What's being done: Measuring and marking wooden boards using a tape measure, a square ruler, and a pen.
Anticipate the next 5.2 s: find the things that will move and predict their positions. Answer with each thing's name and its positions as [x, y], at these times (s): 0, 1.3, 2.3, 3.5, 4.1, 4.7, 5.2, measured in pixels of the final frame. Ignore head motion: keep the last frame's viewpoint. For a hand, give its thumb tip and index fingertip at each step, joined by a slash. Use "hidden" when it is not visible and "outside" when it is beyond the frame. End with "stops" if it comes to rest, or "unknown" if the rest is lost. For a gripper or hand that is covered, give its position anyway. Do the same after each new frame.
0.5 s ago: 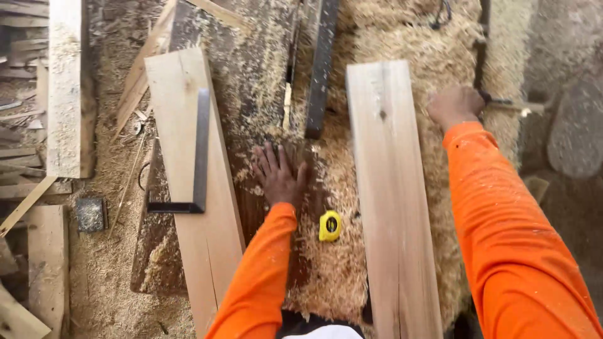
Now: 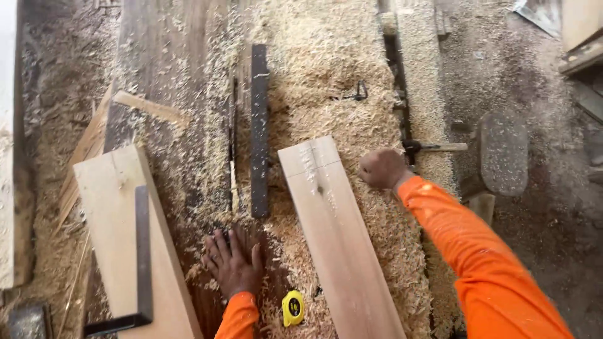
black triangular loop screw handle: [375, 169] [358, 177] stops
black wire loop screw handle: [359, 91] hidden [380, 114] [392, 138] [392, 143] [387, 144] [386, 139]
left hand: [255, 244]/[228, 228] [262, 277]/[233, 259] [278, 283]/[249, 262] [286, 293]/[259, 275] [288, 296]/[262, 278] [290, 296]/[262, 278] [291, 286]/[264, 268]
right hand: [360, 163]/[369, 167] [377, 103]/[385, 115] [381, 106]/[391, 110] [378, 139]/[397, 127] [394, 152]/[399, 140] [393, 145]/[382, 134] [391, 137]/[403, 142]

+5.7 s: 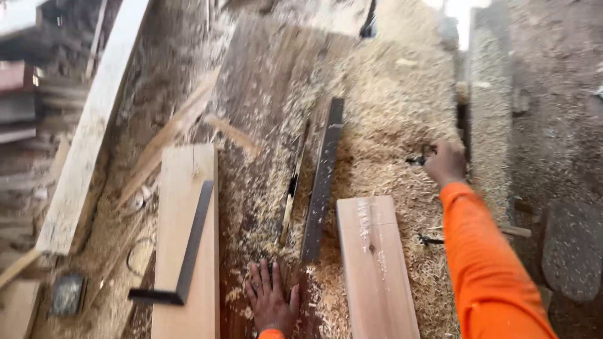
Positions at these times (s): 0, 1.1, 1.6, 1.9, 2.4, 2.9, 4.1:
black triangular loop screw handle: [430, 240] [430, 240] [430, 240] [430, 240] [430, 240] [433, 231] [419, 192]
black wire loop screw handle: [423, 155] [404, 170] stops
right hand: [427, 151]/[433, 144] outside outside outside [434, 281]/[453, 286] [445, 218]/[450, 227] [401, 188]/[418, 205]

